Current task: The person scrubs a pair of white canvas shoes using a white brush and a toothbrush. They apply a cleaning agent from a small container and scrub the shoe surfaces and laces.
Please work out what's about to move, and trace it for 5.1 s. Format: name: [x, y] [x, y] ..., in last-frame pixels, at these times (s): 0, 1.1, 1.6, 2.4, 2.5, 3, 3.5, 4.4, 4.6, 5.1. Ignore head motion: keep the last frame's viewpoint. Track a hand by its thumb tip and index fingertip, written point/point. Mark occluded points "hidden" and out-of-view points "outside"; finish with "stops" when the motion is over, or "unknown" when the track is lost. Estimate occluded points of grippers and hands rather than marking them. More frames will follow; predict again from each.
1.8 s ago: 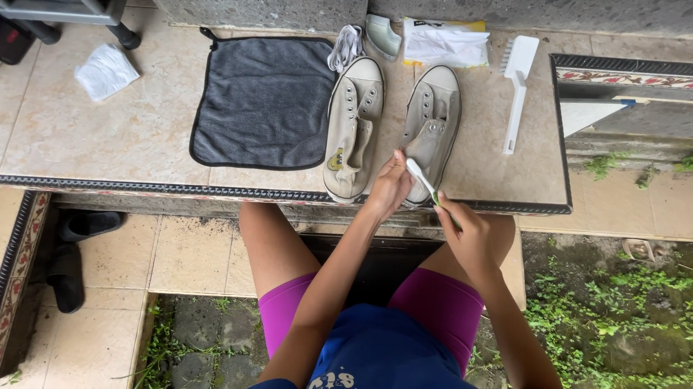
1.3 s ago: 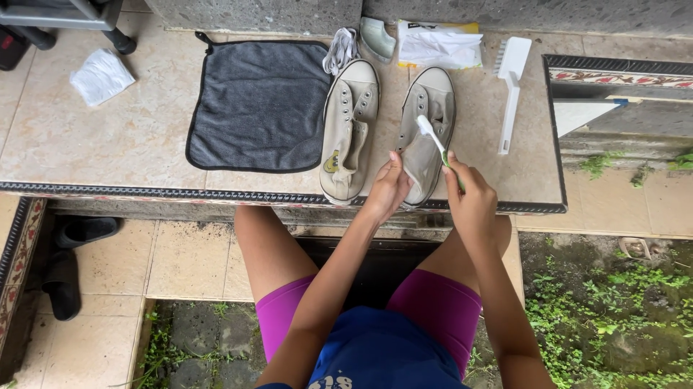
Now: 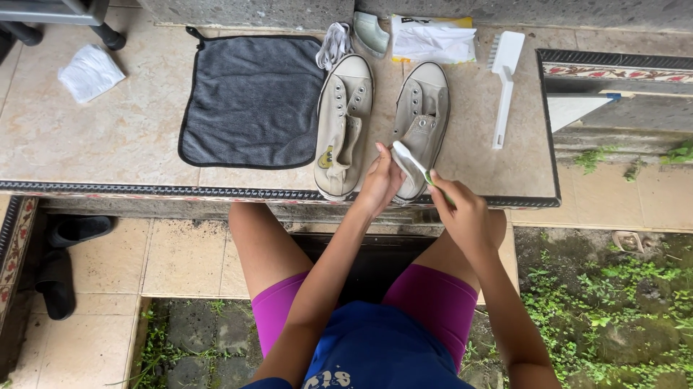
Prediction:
white and green toothbrush: [421, 170] [427, 186] [438, 153] [427, 157] [418, 175] [432, 152] [432, 147] [421, 173] [442, 156] [459, 131]
left hand: [381, 146]/[410, 139] [378, 147]/[404, 141] [377, 144]/[405, 137] [375, 142]/[403, 136] [377, 148]/[399, 144] [376, 143]/[403, 138] [378, 145]/[403, 136] [380, 151]/[401, 145] [382, 150]/[405, 138] [417, 179]/[402, 159]
right hand: [431, 188]/[429, 181] [438, 200]/[438, 196] [446, 171]/[444, 166] [432, 173]/[432, 169] [427, 188]/[425, 184] [443, 170]/[439, 165] [442, 162]/[439, 158] [431, 191]/[430, 183] [453, 182]/[449, 173] [467, 150]/[454, 141]

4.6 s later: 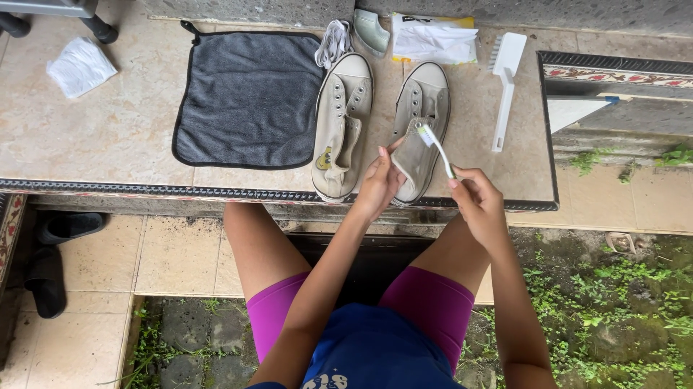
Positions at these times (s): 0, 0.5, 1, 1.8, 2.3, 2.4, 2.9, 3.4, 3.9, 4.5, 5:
white and green toothbrush: [443, 157] [460, 131] [419, 37] [375, 41] [368, 45] [366, 45] [376, 37] [391, 37] [391, 38] [389, 42] [393, 31]
plain white canvas shoe: [420, 130] [416, 134] [414, 138] [408, 142] [406, 139] [404, 138] [411, 139] [417, 144] [416, 144] [419, 143] [421, 140]
left hand: [382, 149]/[405, 137] [417, 180]/[402, 158] [409, 174]/[406, 168] [396, 156]/[389, 178] [393, 157]/[385, 179] [391, 156]/[383, 178] [396, 157]/[383, 175] [403, 160]/[399, 174] [402, 158]/[393, 175] [401, 156]/[398, 171] [398, 157]/[402, 174]
right hand: [453, 182]/[450, 174] [468, 151]/[456, 141] [428, 54]/[425, 53] [385, 52]/[387, 53] [375, 58]/[376, 57] [372, 59]/[372, 58] [391, 41]/[384, 46] [403, 45]/[402, 43] [405, 45]/[403, 38] [400, 49]/[398, 47] [405, 39]/[401, 30]

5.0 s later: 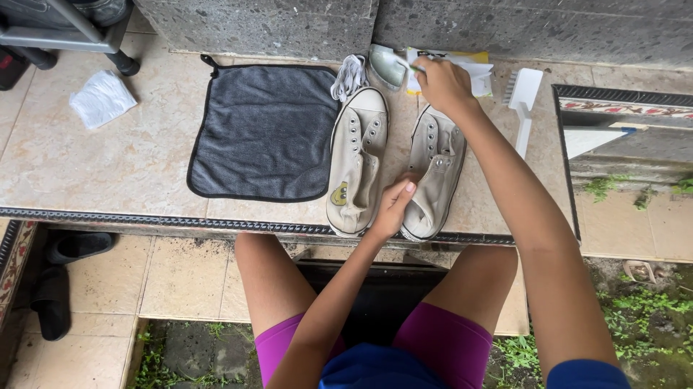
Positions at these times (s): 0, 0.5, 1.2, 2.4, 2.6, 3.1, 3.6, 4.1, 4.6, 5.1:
white and green toothbrush: [407, 65] [413, 54] [457, 203] [443, 201] [438, 215] [439, 205] [448, 203] [445, 206] [441, 225] [434, 225]
left hand: [413, 186]/[416, 202] [433, 202]/[430, 181] [437, 200]/[429, 170] [415, 196]/[420, 182] [410, 194]/[417, 176] [422, 195]/[419, 180] [433, 188]/[429, 177] [409, 191]/[416, 175] [414, 193]/[421, 176] [401, 189]/[420, 173]
right hand: [419, 73]/[415, 64] [426, 68]/[419, 59] [459, 230]/[467, 208] [445, 222]/[445, 208] [442, 244]/[442, 230] [442, 228]/[443, 212] [451, 230]/[454, 215] [447, 226]/[449, 212] [445, 248]/[444, 235] [441, 247]/[439, 234]

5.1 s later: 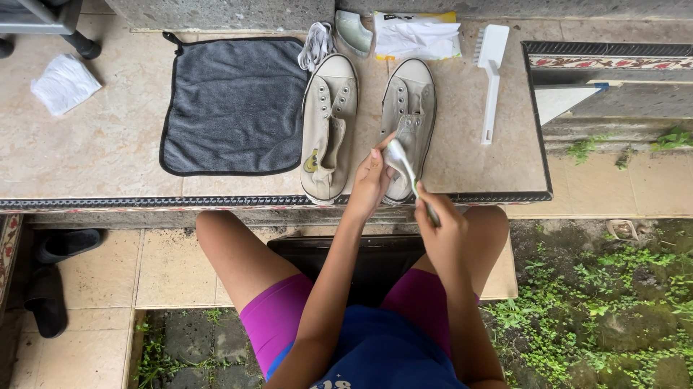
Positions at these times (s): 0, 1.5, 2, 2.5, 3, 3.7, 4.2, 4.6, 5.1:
white and green toothbrush: [413, 180] [410, 185] [415, 167] [420, 147] [420, 150] [426, 166] [441, 155] [434, 149] [422, 154]
left hand: [379, 148]/[397, 131] [389, 168]/[390, 138] [387, 169]/[388, 141] [390, 167]/[391, 138] [391, 165]/[393, 134] [389, 168]/[391, 139] [405, 170]/[402, 128] [398, 170]/[402, 132] [398, 173]/[400, 131]
right hand: [420, 202]/[417, 189] [418, 206]/[414, 194] [421, 190]/[417, 178] [426, 171]/[423, 157] [428, 173]/[423, 160] [440, 188]/[433, 171] [455, 178]/[446, 157] [446, 172]/[439, 153] [439, 176]/[431, 155]

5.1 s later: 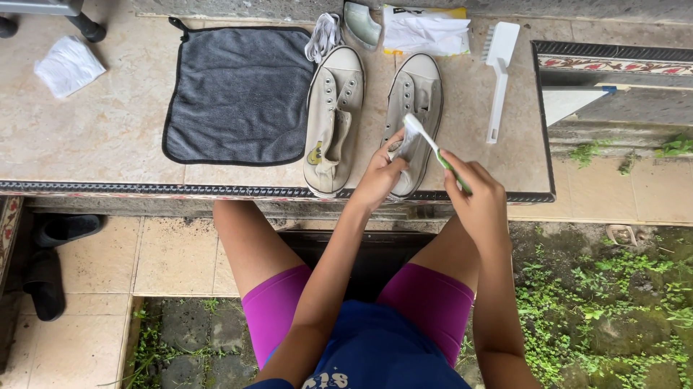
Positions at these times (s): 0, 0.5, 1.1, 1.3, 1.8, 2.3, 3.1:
white and green toothbrush: [434, 149] [434, 144] [447, 134] [441, 154] [425, 165] [417, 167] [427, 145]
left hand: [407, 168]/[411, 126] [404, 168]/[405, 135] [406, 161]/[408, 125] [405, 162]/[407, 127] [402, 164]/[399, 131] stops
right hand: [450, 172]/[443, 151] [450, 166]/[440, 146] [462, 157]/[454, 139] [457, 178]/[449, 160] [440, 184]/[433, 167] [434, 182]/[425, 169] [448, 166]/[437, 149]

